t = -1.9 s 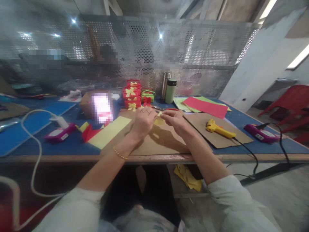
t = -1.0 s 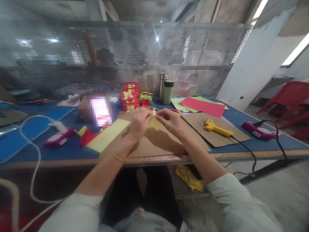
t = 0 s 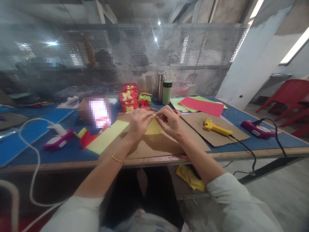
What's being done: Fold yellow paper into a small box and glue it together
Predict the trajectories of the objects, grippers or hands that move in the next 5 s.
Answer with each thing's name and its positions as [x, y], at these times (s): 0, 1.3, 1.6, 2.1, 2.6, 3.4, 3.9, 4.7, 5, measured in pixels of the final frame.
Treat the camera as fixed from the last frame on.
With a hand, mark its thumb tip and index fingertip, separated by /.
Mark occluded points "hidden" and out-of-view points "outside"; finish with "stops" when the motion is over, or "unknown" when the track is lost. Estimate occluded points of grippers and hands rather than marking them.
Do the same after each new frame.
yellow hot glue gun: [215, 128] [215, 128] [215, 128] [215, 128] [215, 128] [212, 125] [211, 116] [190, 121] [189, 123]
left hand: [155, 116]/[154, 116] [153, 115]/[153, 117] [154, 115]/[153, 116] [152, 114]/[153, 116] [154, 116]/[155, 117] [149, 112]/[150, 112] [150, 113]/[151, 114] [156, 119]/[159, 121] [157, 120]/[159, 121]
right hand: [156, 116]/[156, 119] [156, 114]/[157, 119] [156, 115]/[157, 119] [156, 115]/[157, 117] [158, 114]/[159, 119] [210, 128]/[210, 125] [210, 120]/[201, 120] [199, 128]/[185, 128] [196, 130]/[183, 131]

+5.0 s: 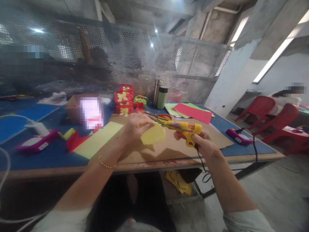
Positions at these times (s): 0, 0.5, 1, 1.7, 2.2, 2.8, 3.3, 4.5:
yellow hot glue gun: [187, 129] [186, 131] [183, 134] [184, 134] [185, 134] [185, 134] [203, 125] [205, 133]
left hand: [154, 124]/[156, 125] [155, 125]/[157, 126] [155, 125]/[157, 126] [154, 126]/[157, 126] [156, 126]/[158, 127] [154, 125]/[157, 126] [151, 120]/[151, 119] [151, 120]/[153, 121]
right hand: [192, 136]/[179, 136] [189, 138]/[178, 136] [186, 142]/[179, 137] [188, 144]/[181, 136] [189, 144]/[183, 135] [188, 143]/[182, 137] [202, 132]/[197, 126] [155, 120]/[155, 122]

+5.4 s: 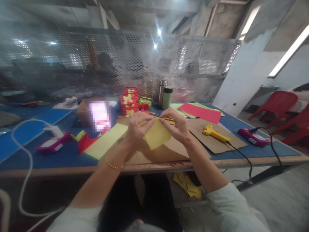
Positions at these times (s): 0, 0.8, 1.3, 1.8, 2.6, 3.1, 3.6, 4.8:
folded yellow paper box: [157, 134] [154, 116] [155, 122] [163, 140] [158, 146] [157, 147] stops
left hand: [155, 120]/[156, 122] [149, 118]/[151, 114] [135, 109]/[136, 102] [154, 133]/[152, 130] [142, 145]/[151, 146] [143, 157]/[147, 152] [149, 162]/[146, 153] [150, 160]/[145, 155]
right hand: [161, 120]/[161, 121] [161, 118]/[161, 126] [165, 119]/[167, 125] [170, 138]/[172, 140] [171, 145]/[161, 147] [173, 147]/[159, 143] [160, 147]/[156, 143] [156, 150]/[147, 145]

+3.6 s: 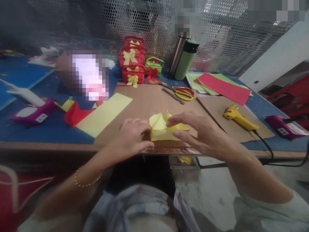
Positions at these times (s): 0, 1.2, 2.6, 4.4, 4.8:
yellow hot glue gun: [239, 118] [239, 118] [239, 118] [223, 104] [184, 111]
left hand: [153, 144]/[151, 133] [156, 142]/[150, 135] [141, 128]/[152, 132] [144, 125]/[155, 120] [144, 127]/[155, 121]
right hand: [174, 133]/[168, 127] [166, 134]/[153, 125] [180, 126]/[169, 129] [224, 112]/[220, 116] [192, 114]/[189, 123]

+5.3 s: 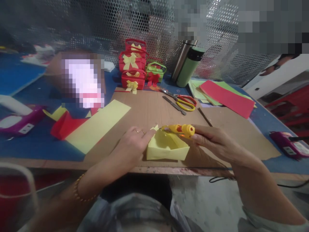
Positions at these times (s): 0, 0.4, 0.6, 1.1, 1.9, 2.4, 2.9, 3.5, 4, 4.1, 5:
yellow hot glue gun: [181, 130] [185, 130] [188, 131] [183, 130] [181, 130] [183, 130] [184, 130] [183, 130] [188, 131] [194, 130] [241, 136]
left hand: [140, 142]/[155, 133] [140, 142]/[154, 134] [141, 141]/[155, 134] [143, 141]/[155, 134] [142, 142]/[155, 135] [140, 142]/[154, 134] [141, 142]/[154, 133] [139, 142]/[153, 133] [139, 142]/[153, 133] [140, 142]/[155, 132] [150, 138]/[157, 135]
right hand: [190, 136]/[185, 141] [196, 137]/[195, 143] [197, 137]/[198, 142] [194, 136]/[195, 142] [193, 136]/[196, 142] [193, 136]/[194, 141] [195, 135]/[197, 141] [195, 135]/[196, 141] [201, 138]/[202, 143] [207, 139]/[207, 145] [242, 142]/[240, 137]

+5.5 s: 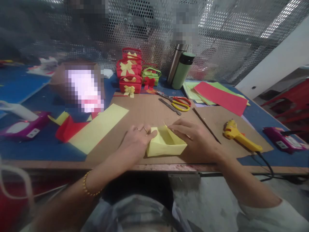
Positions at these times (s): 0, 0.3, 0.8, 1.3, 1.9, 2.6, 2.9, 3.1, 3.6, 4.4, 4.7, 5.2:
left hand: [148, 138]/[155, 135] [149, 138]/[156, 135] [150, 140]/[156, 135] [150, 140]/[156, 135] [149, 139]/[156, 135] [149, 138]/[156, 133] [149, 137]/[156, 132] [149, 137]/[156, 131] [150, 138]/[157, 131] [152, 137]/[157, 133] [154, 133]/[153, 135] [154, 134]/[150, 135]
right hand: [175, 135]/[167, 132] [167, 135]/[161, 136] [166, 136]/[160, 137] [165, 138]/[158, 136] [164, 140]/[157, 137] [164, 140]/[158, 137] [165, 139]/[158, 138] [165, 140]/[158, 138] [178, 127]/[167, 128] [171, 130]/[166, 132] [173, 132]/[170, 136] [165, 131]/[166, 129]

